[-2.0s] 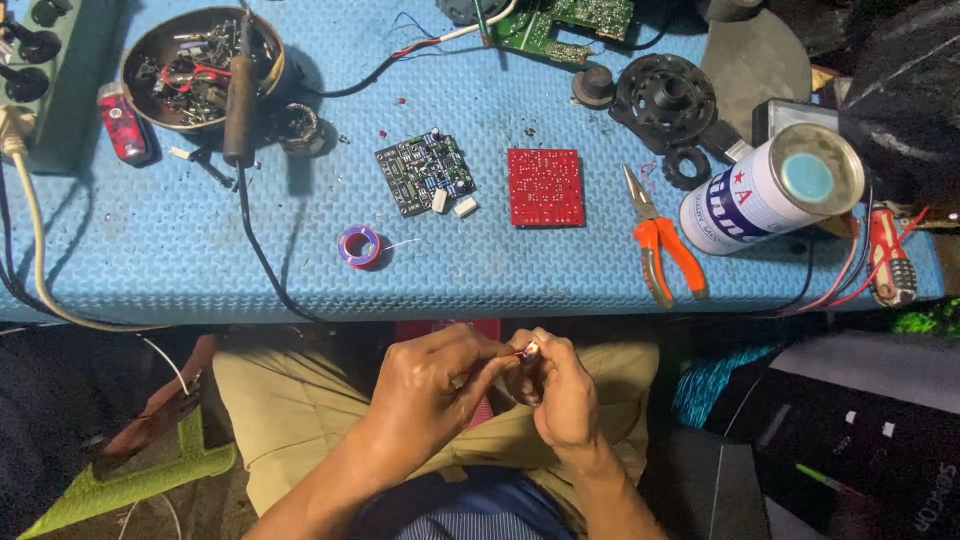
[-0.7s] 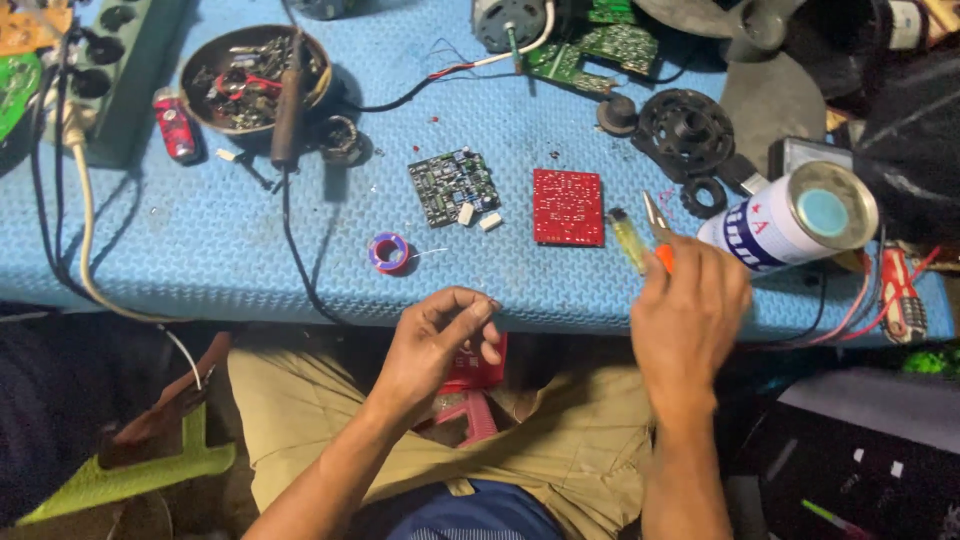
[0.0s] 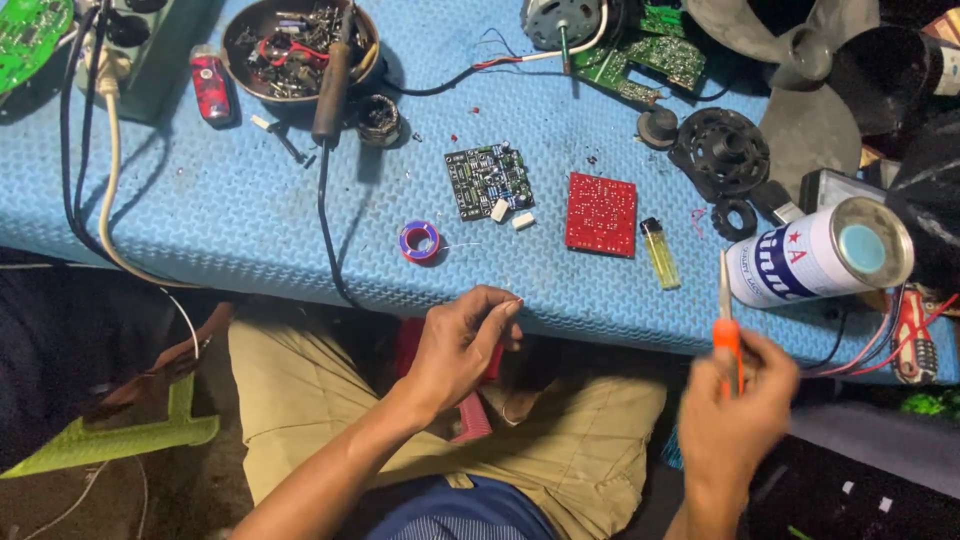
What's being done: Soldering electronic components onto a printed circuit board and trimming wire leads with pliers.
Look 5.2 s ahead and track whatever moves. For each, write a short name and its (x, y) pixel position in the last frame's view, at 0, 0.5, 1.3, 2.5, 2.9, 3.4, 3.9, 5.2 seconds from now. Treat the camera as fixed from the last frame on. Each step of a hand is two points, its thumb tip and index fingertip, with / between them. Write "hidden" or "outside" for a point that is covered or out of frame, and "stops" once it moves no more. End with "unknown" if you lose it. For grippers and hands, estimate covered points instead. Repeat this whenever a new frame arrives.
orange-handled needle-nose pliers: (726, 333) (586, 390) (569, 391) (582, 323) (577, 250) (570, 249) (548, 219) (571, 251)
short thin wire: (523, 305) (547, 323) (549, 328) hidden hidden hidden hidden hidden
small white block component: (499, 210) (499, 210) (499, 210) (499, 210) (499, 210) (499, 210) (499, 210) outside
small white block component: (523, 220) (523, 220) (523, 220) (523, 220) (523, 220) (523, 220) (523, 220) outside
left hand: (511, 307)/(518, 314) (533, 331)/(538, 333) (543, 343)/(543, 349) (513, 289)/(524, 281) (445, 259)/(436, 209) (452, 237)/(464, 216) (444, 234)/(448, 196) (466, 303)/(467, 300)
right hand: (721, 362)/(750, 336) (565, 402)/(564, 370) (550, 400)/(547, 397) (557, 334)/(575, 314) (559, 268)/(602, 271) (546, 257)/(589, 244) (535, 245)/(544, 230) outside

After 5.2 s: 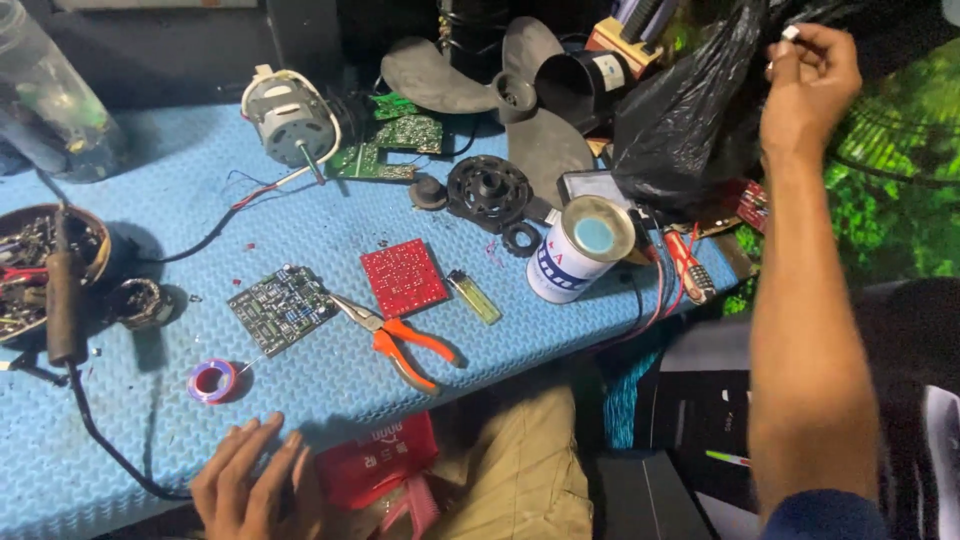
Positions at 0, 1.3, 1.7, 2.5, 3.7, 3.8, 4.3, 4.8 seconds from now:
orange-handled needle-nose pliers: (393, 333) (393, 333) (393, 333) (393, 333) (390, 339) (387, 341) (399, 360) (418, 407)
short thin wire: hidden hidden hidden hidden (349, 312) (346, 313) (341, 321) (341, 369)
black plastic bag: (702, 112) (709, 110) (680, 138) (639, 163) stops
left hand: (300, 441)/(297, 439) (320, 440)/(314, 424) (326, 427)/(321, 422) (324, 394)/(329, 381) (351, 326)/(344, 309) (350, 323)/(348, 312) (334, 340)/(340, 330) (322, 390)/(332, 385)
right hand: (786, 44)/(799, 29) (796, 68)/(805, 18) (712, 111)/(715, 84) (703, 262)/(687, 261) (399, 350)/(400, 352) (395, 358)/(398, 355) (394, 377)/(397, 373) (398, 423)/(422, 417)

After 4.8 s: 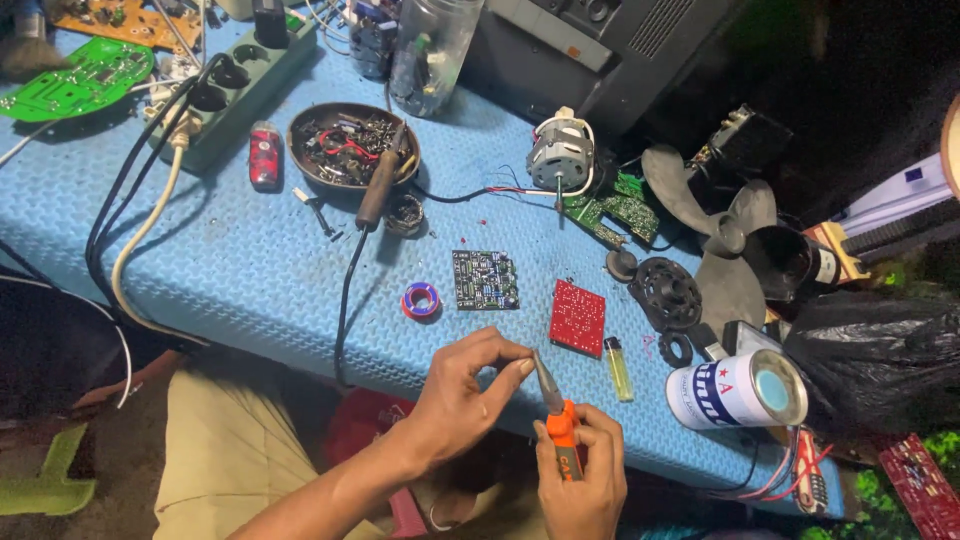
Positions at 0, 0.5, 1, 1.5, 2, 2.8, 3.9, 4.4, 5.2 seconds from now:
orange-handled needle-nose pliers: (561, 424) (550, 448) (624, 458) (577, 469) (575, 431) (555, 431) (520, 466) (532, 478) (544, 450)
short thin wire: (534, 355) (522, 385) (539, 423) (537, 466) (524, 441) (490, 428) (495, 412) (512, 414) (518, 384)
left hand: (528, 362)/(533, 363) (511, 393)/(513, 407) (530, 424)/(528, 440) (532, 469)/(527, 480) (506, 450)/(507, 449) (478, 427)/(478, 430) (469, 426)/(473, 416) (500, 425)/(500, 418) (505, 394)/(509, 391)
right hand: (540, 426)/(563, 435) (522, 453)/(534, 446) (583, 451)/(588, 440) (543, 466)/(538, 463) (547, 429)/(536, 410) (540, 425)/(532, 406) (491, 480)/(498, 468) (500, 476)/(517, 476) (515, 445)/(531, 449)

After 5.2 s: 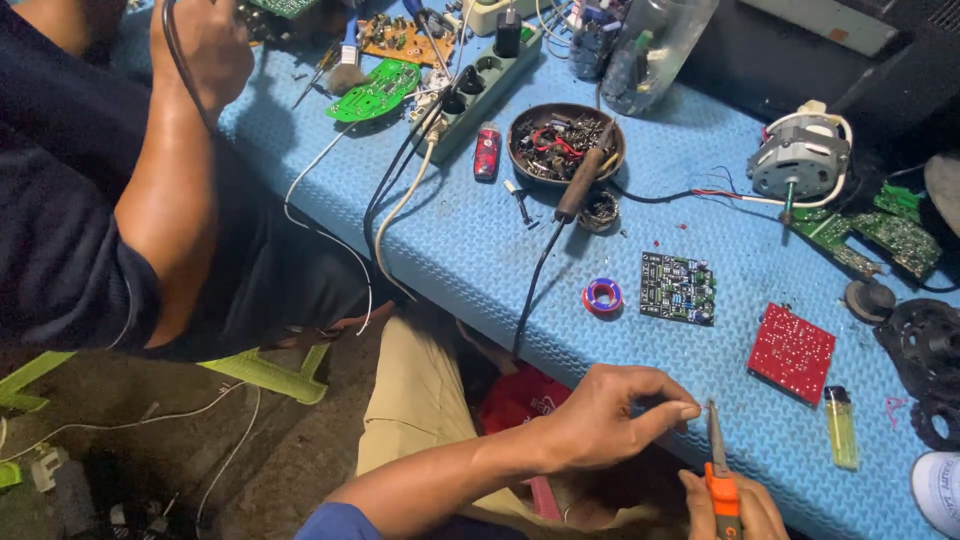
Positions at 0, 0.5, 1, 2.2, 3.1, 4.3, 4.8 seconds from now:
orange-handled needle-nose pliers: (722, 489) (720, 490) (885, 499) (714, 495) (869, 495) (896, 475) (896, 475)
left hand: (693, 409)/(696, 409) (685, 411)/(685, 413) (696, 401)/(707, 394) (683, 400)/(694, 398) (699, 400)/(702, 400) (683, 387)/(680, 386) (684, 378)/(685, 374)
right hand: (686, 472)/(705, 483) (683, 481)/(698, 485) (864, 495)/(887, 508) (718, 495)/(751, 473) (877, 497)/(908, 475) outside outside

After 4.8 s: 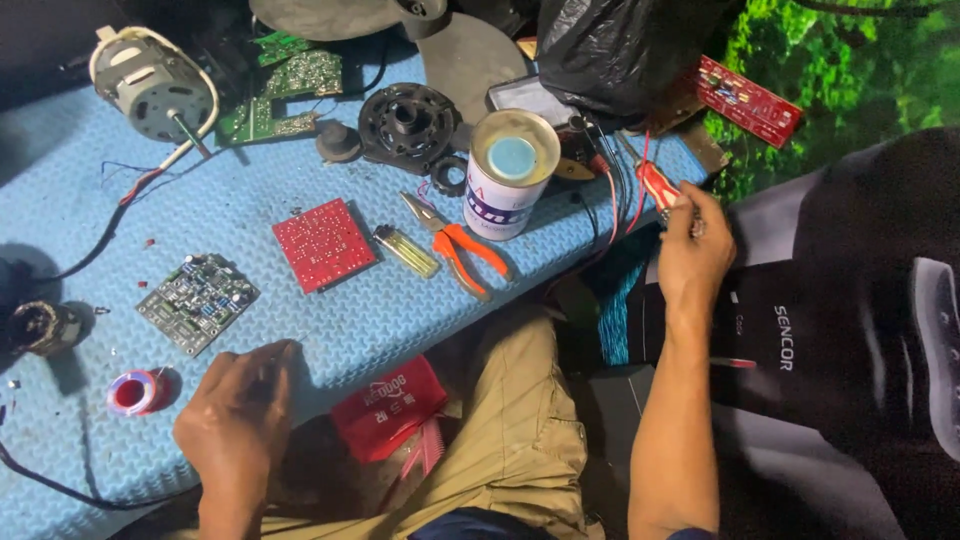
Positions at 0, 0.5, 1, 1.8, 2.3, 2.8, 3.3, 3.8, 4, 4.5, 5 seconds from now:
stars-and-stripes screwdriver handle: (667, 197) (718, 270) (455, 432) outside (338, 521) (119, 281) (215, 211) stops
metal screwdriver shaft: hidden (695, 192) (445, 374) (400, 491) (428, 461) (449, 321) (370, 295) (207, 281) (220, 278) (274, 335) (276, 347)
black circuit board: (198, 303) (198, 303) (198, 303) (198, 303) (198, 303) (198, 303) (198, 303) (190, 308) (223, 322) (244, 322) (244, 322)
purple solder spool: (135, 393) (135, 393) (135, 393) (135, 393) (135, 393) (135, 393) hidden hidden hidden (94, 393) (98, 392)
left hand: (286, 352)/(284, 348) (292, 352)/(284, 340) (265, 420)/(242, 390) (381, 532)/outside (353, 515)/(345, 524) (210, 271)/(210, 280) (219, 282)/(187, 239) (143, 403)/(129, 348) (133, 399)/(118, 354) (191, 387)/(182, 363) (196, 390)/(184, 369)
right hand: (683, 201)/(678, 184) (739, 286)/(735, 263) (463, 454)/(451, 429) (390, 499)/(390, 503) (411, 470)/(402, 486) (436, 327)/(447, 314) (358, 304)/(348, 306) (209, 312)/(188, 303) (231, 302)/(200, 306) (266, 347)/(242, 354) (275, 357)/(255, 367)

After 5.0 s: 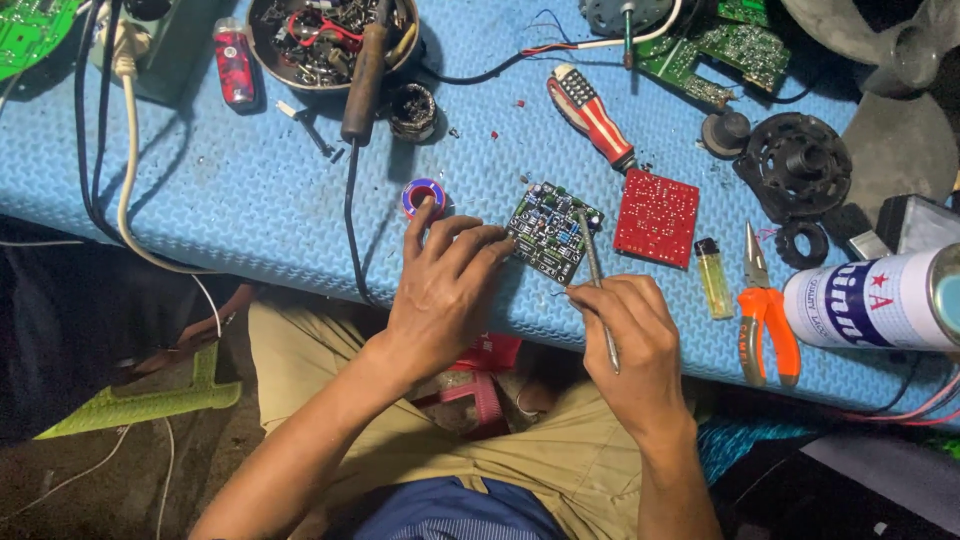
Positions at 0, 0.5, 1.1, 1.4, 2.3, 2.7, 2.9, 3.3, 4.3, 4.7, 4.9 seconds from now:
short thin wire: (564, 293) (560, 288) (545, 295) (539, 279) (539, 280) (546, 277) stops
metal screwdriver shaft: (600, 293) (599, 291) (582, 287) (678, 338) (663, 269) (643, 243) (632, 235) (632, 235) (641, 234) stops
left hand: (494, 264)/(513, 246) (544, 300)/(546, 290) (539, 298)/(541, 296) (532, 277)/(527, 271) (526, 286)/(516, 294) (526, 284)/(515, 294) (524, 281)/(516, 293) (522, 279)/(515, 293) (528, 281)/(520, 292) stops
right hand: (587, 297)/(571, 294) (583, 298)/(571, 291) (564, 296)/(552, 292) (653, 331)/(647, 307) (573, 261)/(579, 265) (564, 253)/(566, 258) (559, 250)/(562, 258) (557, 249)/(559, 259) (560, 249)/(563, 258) stops

